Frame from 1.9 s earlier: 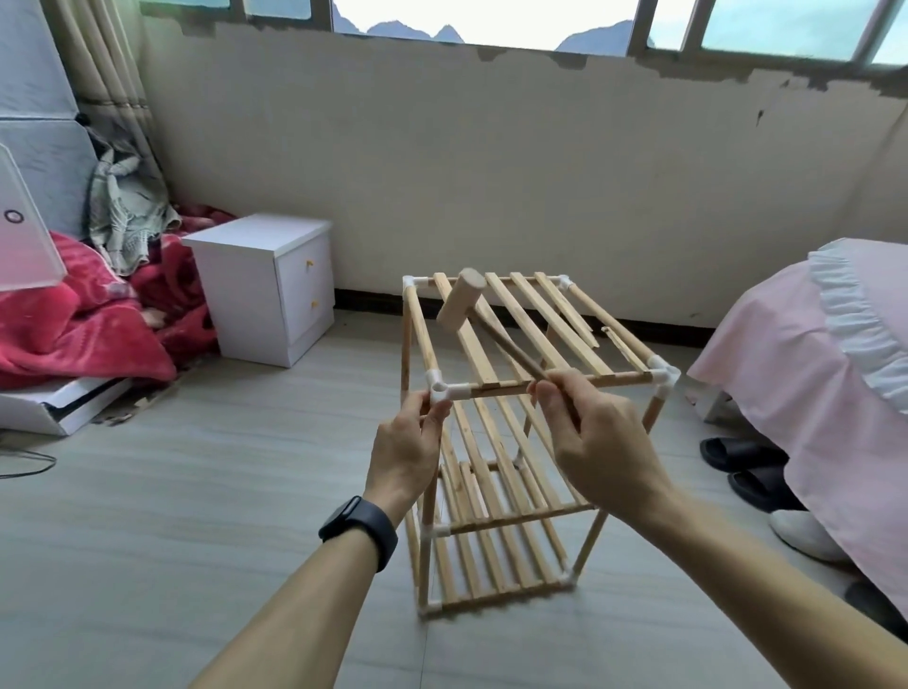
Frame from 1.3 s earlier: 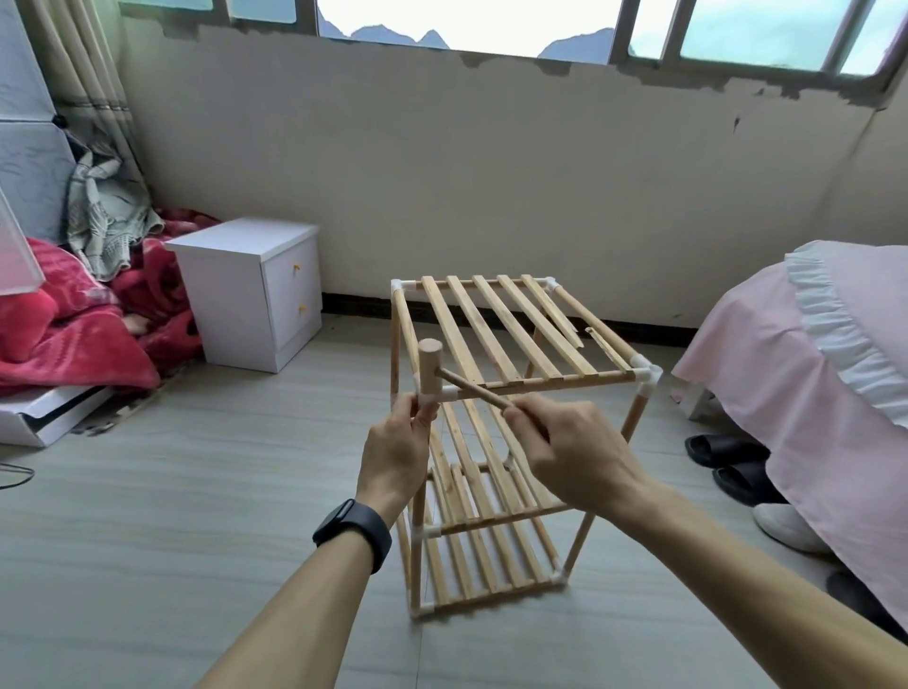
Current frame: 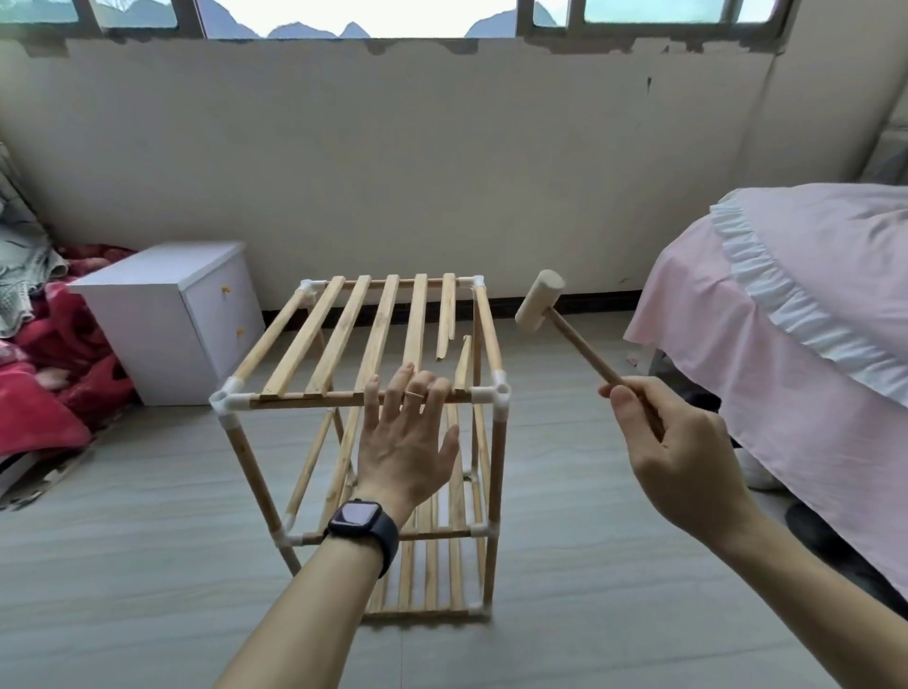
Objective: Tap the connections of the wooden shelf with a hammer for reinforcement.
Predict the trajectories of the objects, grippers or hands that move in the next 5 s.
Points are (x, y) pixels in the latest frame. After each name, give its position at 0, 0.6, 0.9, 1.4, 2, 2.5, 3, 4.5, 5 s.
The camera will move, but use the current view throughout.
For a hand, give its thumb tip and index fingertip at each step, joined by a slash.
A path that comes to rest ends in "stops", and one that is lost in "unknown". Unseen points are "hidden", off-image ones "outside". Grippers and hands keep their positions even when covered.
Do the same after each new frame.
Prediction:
three-tier slatted wooden shelf: (390, 443) (377, 441) (357, 446) (325, 463) (333, 446) (333, 451) (331, 448) (271, 472) (275, 470)
small wooden mallet: (569, 334) (530, 383) (502, 382) (460, 324) (486, 295) (478, 287) (460, 291) (287, 228) (303, 256)
left hand: (451, 439)/(443, 394) (423, 439)/(425, 389) (395, 429)/(400, 395) (394, 372)/(347, 392) (376, 354)/(355, 384) (378, 360)/(361, 378) (377, 362)/(360, 379) (264, 424)/(261, 398) (267, 418)/(264, 394)
right hand: (618, 388)/(604, 406) (578, 413)/(574, 434) (556, 412)/(548, 434) (500, 360)/(485, 375) (518, 322)/(511, 347) (507, 311)/(502, 339) (497, 293)/(498, 321) (348, 252)/(357, 266) (356, 271)/(367, 282)

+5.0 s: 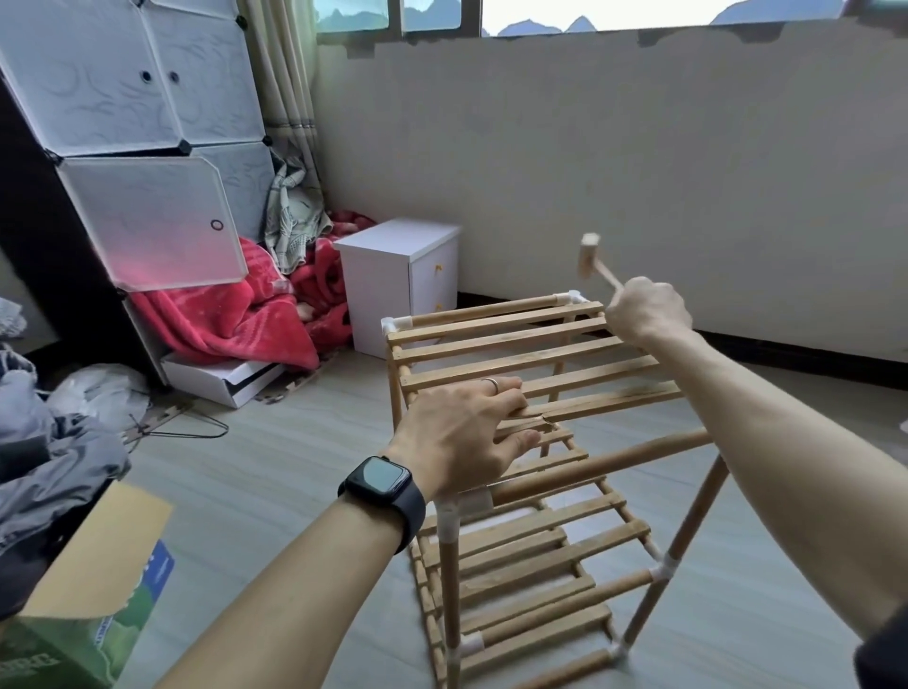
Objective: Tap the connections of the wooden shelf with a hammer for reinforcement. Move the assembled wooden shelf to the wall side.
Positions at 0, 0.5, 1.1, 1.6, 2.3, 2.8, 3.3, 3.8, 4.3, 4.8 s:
three-tier slatted wooden shelf: (539, 483) (570, 456) (601, 438) (606, 448) (580, 454) (581, 456) (582, 456) (588, 460) (585, 471) (627, 504)
small wooden mallet: (602, 270) (823, 367) outside stops
left hand: (539, 428)/(527, 399) (601, 389)/(572, 373) (640, 383)/(594, 383) (652, 386)/(626, 369) (644, 381)/(625, 383) (638, 381)/(622, 394) (645, 396)/(616, 377) (570, 426)/(569, 393) (606, 438)/(599, 414) (694, 444)/(702, 421)
right hand: (625, 290)/(628, 304) (847, 433)/(819, 425) outside (777, 425)/(777, 418) (660, 340)/(684, 340) (660, 347)/(669, 352) (665, 346)/(670, 352) (651, 380)/(691, 373) (666, 420)/(663, 433) (786, 433)/(773, 432)

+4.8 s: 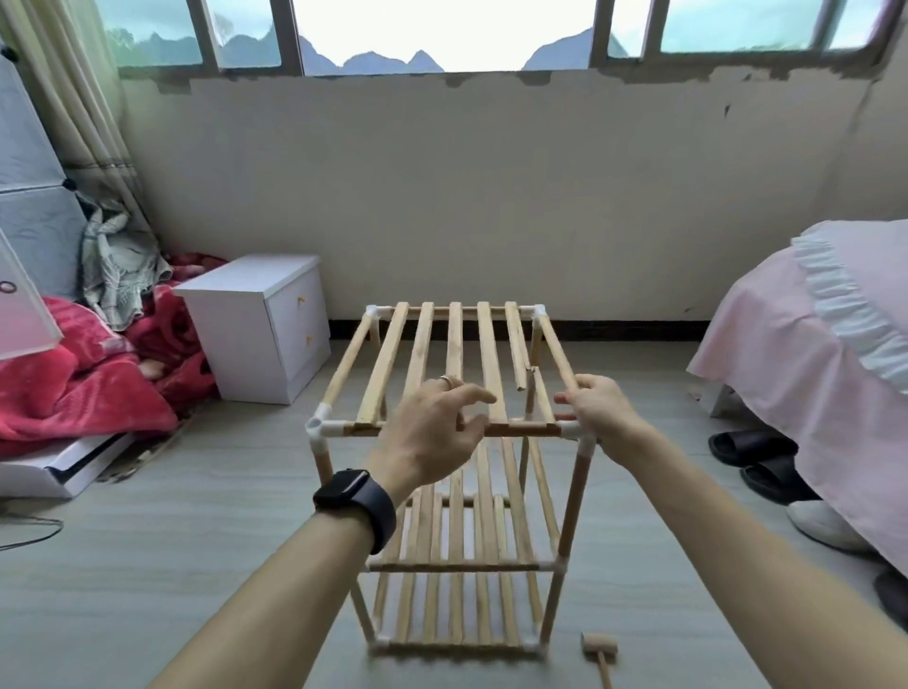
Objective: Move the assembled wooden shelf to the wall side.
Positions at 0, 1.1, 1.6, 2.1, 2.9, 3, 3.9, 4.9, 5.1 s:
three-tier slatted wooden shelf: (457, 476) (457, 468) (444, 495) (442, 514) (441, 559) (441, 543) (432, 441) (454, 310) (498, 239)
left hand: (487, 413)/(494, 394) (343, 513)/(349, 530) (335, 402)/(345, 423) (359, 457)/(345, 435) (321, 578)/(336, 642) (318, 544)/(336, 587) (325, 409)/(327, 422) (369, 277)/(366, 317) (401, 204)/(394, 244)
right hand: (563, 390)/(556, 391) (560, 519)/(559, 536) (537, 412)/(529, 430) (529, 437)/(519, 447) (578, 566)/(552, 625) (573, 527)/(544, 582) (558, 450)/(554, 482) (553, 292)/(545, 324) (623, 232)/(613, 269)

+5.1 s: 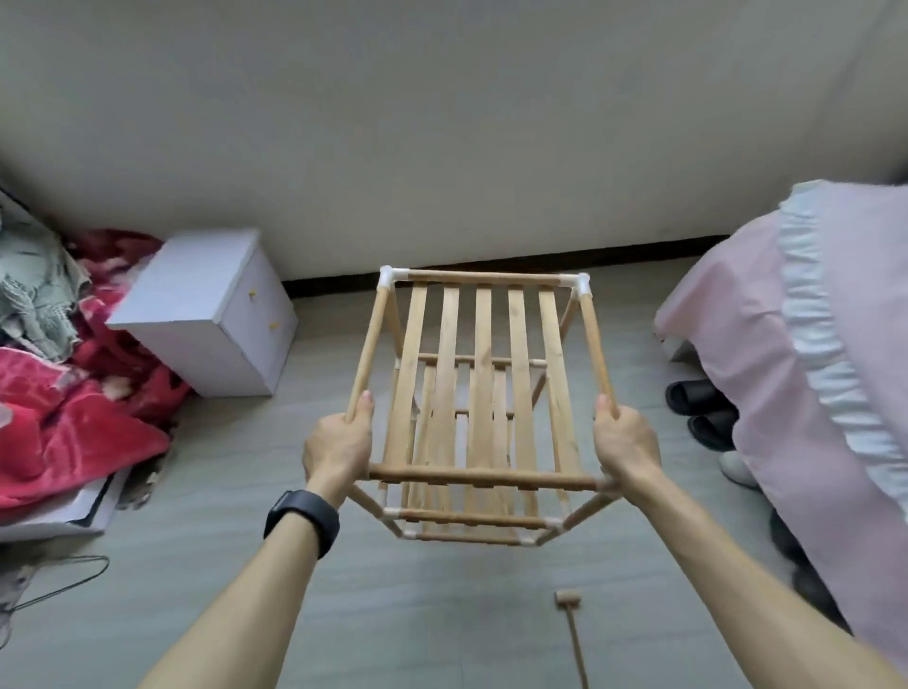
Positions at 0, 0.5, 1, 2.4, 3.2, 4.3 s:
three-tier slatted wooden shelf: (475, 415) outside hidden hidden hidden hidden
left hand: (365, 385)/(368, 436) (765, 540)/(708, 595) unknown
right hand: (603, 392)/(591, 431) outside unknown

